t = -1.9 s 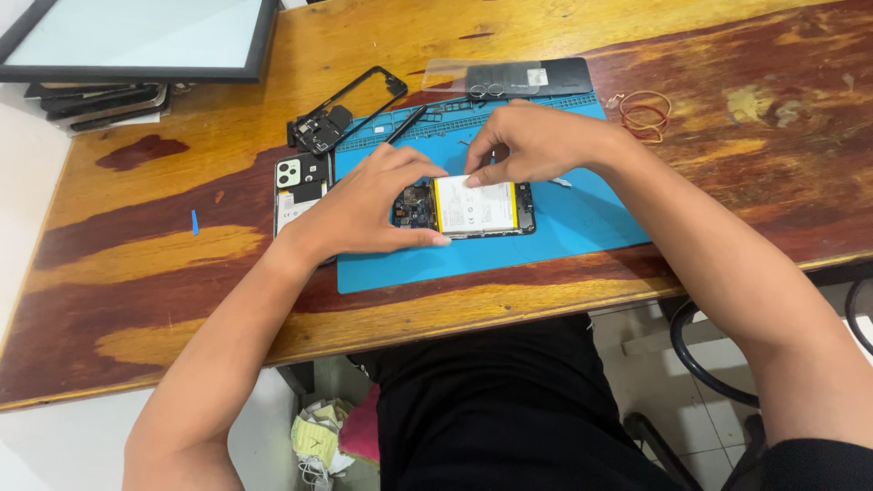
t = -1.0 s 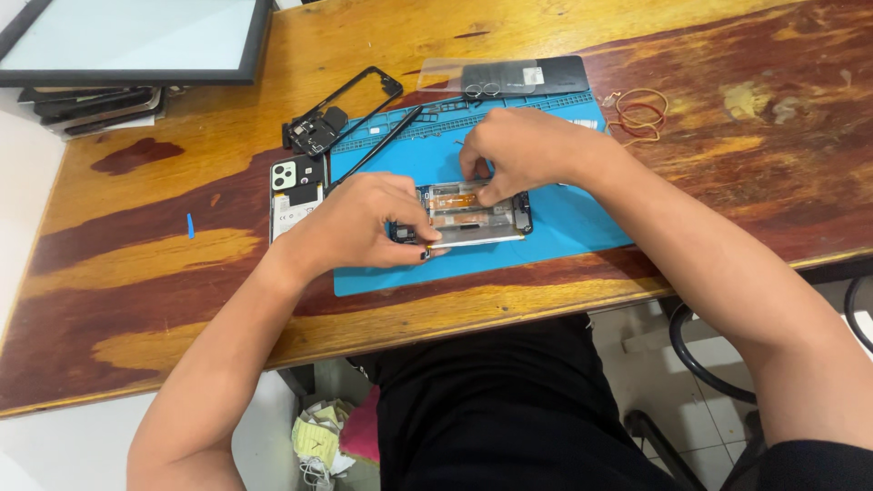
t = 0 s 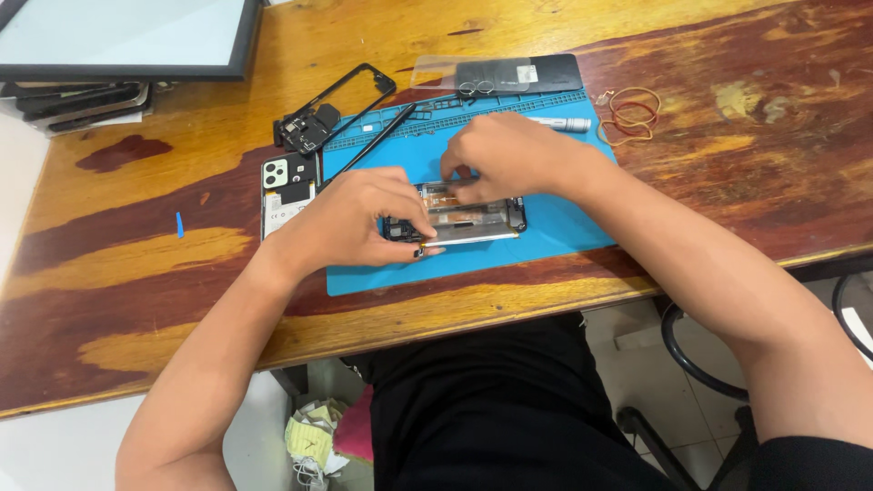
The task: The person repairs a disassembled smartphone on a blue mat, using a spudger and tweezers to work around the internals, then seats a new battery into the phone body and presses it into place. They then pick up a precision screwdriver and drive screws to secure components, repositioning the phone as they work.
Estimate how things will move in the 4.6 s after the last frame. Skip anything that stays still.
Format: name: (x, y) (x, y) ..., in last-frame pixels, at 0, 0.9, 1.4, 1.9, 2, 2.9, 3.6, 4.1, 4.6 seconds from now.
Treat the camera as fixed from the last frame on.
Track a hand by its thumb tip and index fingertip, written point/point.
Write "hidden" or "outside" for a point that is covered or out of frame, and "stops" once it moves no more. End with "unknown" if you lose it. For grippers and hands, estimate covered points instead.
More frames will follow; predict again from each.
white phone battery with yellow edges: (468, 235) (468, 238) (466, 236) (465, 236) (466, 237) (464, 234) (466, 230) (465, 212) (465, 202)
left hand: (422, 256)/(428, 236) (419, 263)/(428, 240) (426, 265)/(426, 239) (426, 265)/(425, 238) (425, 266)/(424, 239) (425, 264)/(420, 239) (428, 255)/(425, 232) (435, 223)/(435, 206) (436, 203)/(431, 195)
right hand: (462, 198)/(456, 183) (449, 195)/(461, 181) (453, 202)/(454, 189) (446, 197)/(455, 180) (449, 195)/(448, 182) (454, 186)/(449, 178) (486, 186)/(480, 169) (489, 194)/(482, 177) (496, 188)/(483, 175)

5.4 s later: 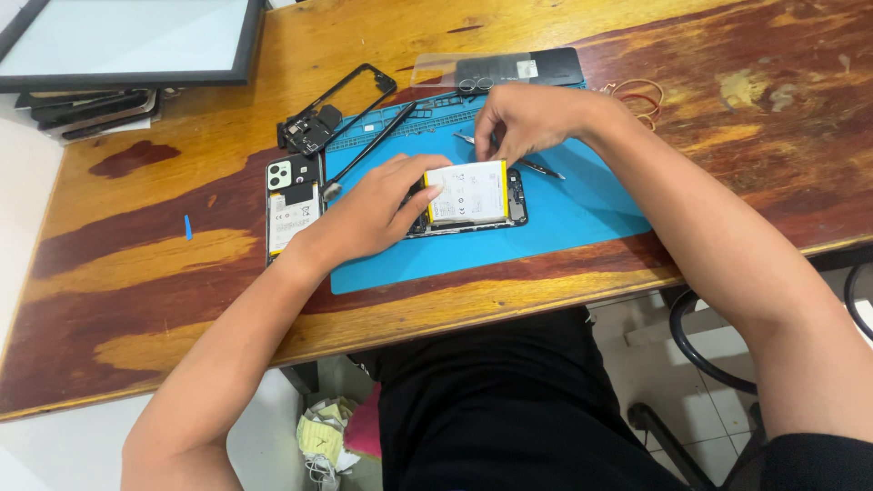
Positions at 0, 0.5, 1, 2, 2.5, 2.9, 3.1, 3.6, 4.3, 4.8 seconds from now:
left hand: (440, 192)/(448, 165) (437, 198)/(445, 168) (437, 201)/(449, 174) (434, 255)/(443, 179) (433, 253)/(434, 186) (428, 253)/(422, 197) (428, 254)/(421, 205) (427, 252)/(420, 208) (425, 255)/(411, 201) (425, 257)/(414, 203)
right hand: (492, 177)/(484, 167) (504, 176)/(489, 169) (499, 171)/(488, 167) (514, 233)/(488, 178) (490, 229)/(457, 202) stops

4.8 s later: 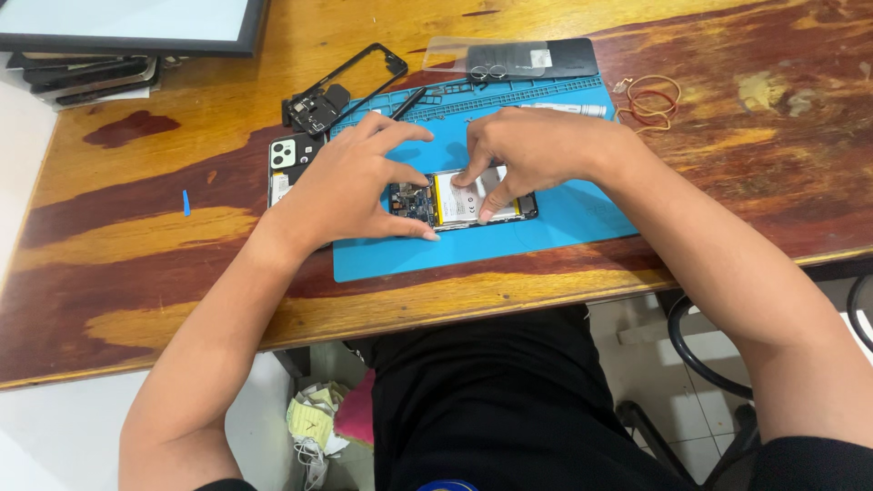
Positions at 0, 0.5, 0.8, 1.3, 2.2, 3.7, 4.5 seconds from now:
right hand: (491, 221)/(461, 191) (491, 223)/(462, 191) (492, 221)/(461, 190) (489, 223)/(459, 192) (464, 242)/(434, 181) (461, 248)/(445, 191) (459, 248)/(444, 194)

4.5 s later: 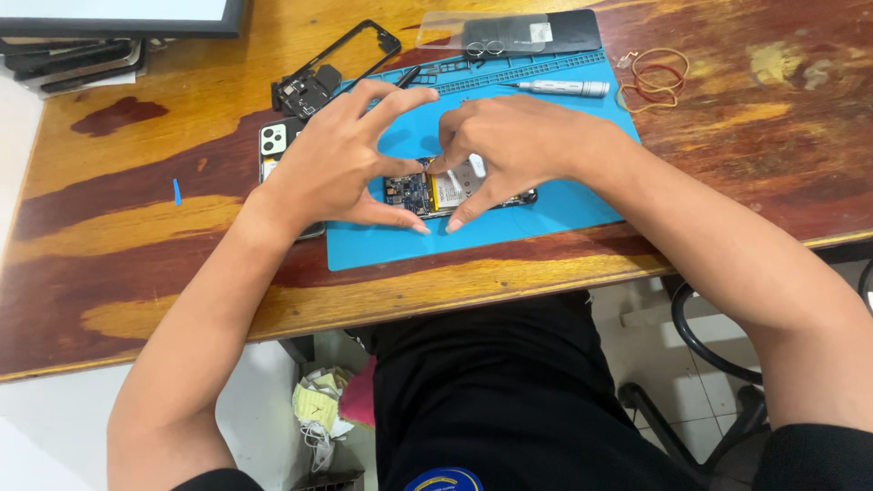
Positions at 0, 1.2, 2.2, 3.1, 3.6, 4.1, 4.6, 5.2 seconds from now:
left hand: (420, 235)/(415, 169) (422, 232)/(411, 174) (425, 235)/(413, 185) (422, 245)/(418, 196) (434, 255)/(433, 206) (436, 251)/(433, 205) (448, 260)/(462, 190) (448, 266)/(462, 186)
right hand: (458, 234)/(443, 178) (458, 234)/(439, 176) (476, 220)/(456, 148) (486, 149)/(484, 118) (520, 155)/(550, 123) (531, 200)/(558, 159) (527, 204)/(555, 160) (531, 206)/(548, 156)

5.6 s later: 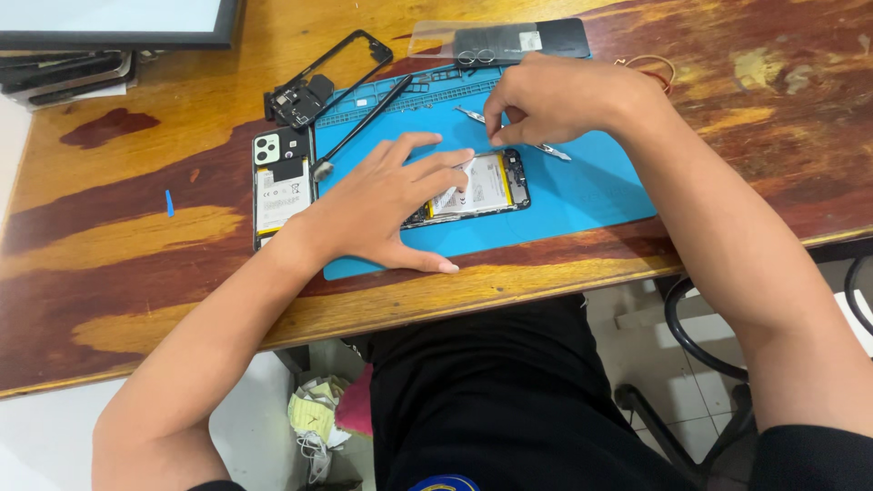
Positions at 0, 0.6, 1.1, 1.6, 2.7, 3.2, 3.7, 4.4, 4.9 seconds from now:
white phone battery with yellow edges: (469, 185) (469, 185) (469, 185) (469, 185) (468, 182) (469, 184) (458, 157) (377, 147) (374, 150)
open phone body with exposed circuit board: (456, 190) (456, 190) (456, 190) (455, 189) (454, 186) (455, 186) (443, 158) (362, 123) (362, 125)
left hand: (452, 276)/(459, 189) (456, 279)/(466, 183) (459, 271)/(464, 181) (462, 225)/(446, 157) (463, 227)/(441, 154) (461, 227)/(446, 150) (436, 174)/(376, 68) (368, 88)/(386, 58) (392, 104)/(387, 91)
right hand: (501, 144)/(496, 134) (502, 147)/(496, 141) (501, 148)/(497, 143) (488, 152)/(489, 141) (490, 208)/(499, 147) (489, 211)/(505, 151) (468, 159)/(474, 148) (406, 131)/(394, 154) (404, 153)/(392, 162)

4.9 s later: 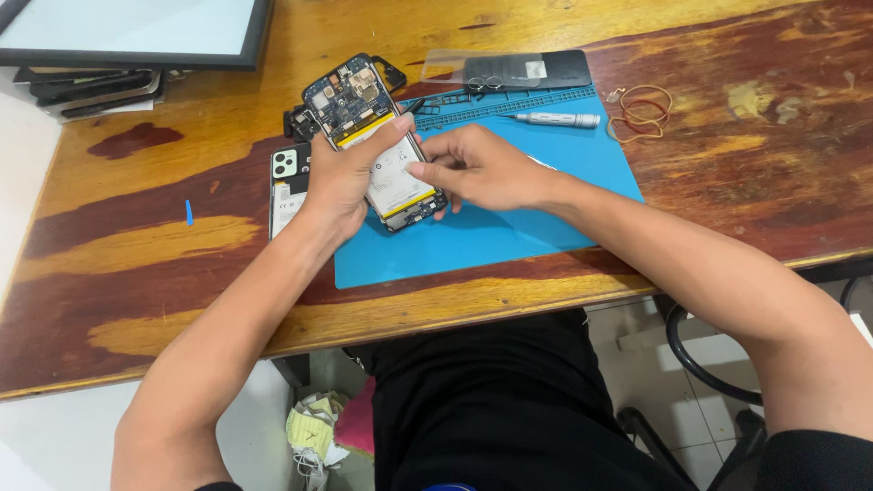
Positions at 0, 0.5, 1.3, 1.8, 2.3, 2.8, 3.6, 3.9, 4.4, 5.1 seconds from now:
white phone battery with yellow edges: (386, 166) (373, 160) (364, 154) (362, 150) (365, 153) (370, 159) (401, 152) (444, 163) (454, 217) (458, 217)
open phone body with exposed circuit board: (375, 143) (362, 138) (353, 132) (348, 129) (351, 131) (358, 135) (383, 135) (426, 164) (441, 222) (445, 221)
left hand: (404, 124)/(399, 112) (388, 113)/(384, 106) (379, 108)/(375, 100) (375, 104)/(370, 98) (381, 107)/(377, 99) (390, 113)/(386, 107) (374, 102)/(395, 93) (375, 112)/(390, 109) (432, 263)/(428, 191) (433, 260)/(431, 191)
right hand: (413, 171)/(402, 179) (420, 170)/(404, 170) (424, 183)/(401, 171) (430, 173)/(412, 172) (427, 176)/(414, 176) (433, 190)/(424, 189) (425, 137)/(428, 158) (449, 130)/(469, 151) (449, 188)/(457, 189) (498, 255)/(475, 190)

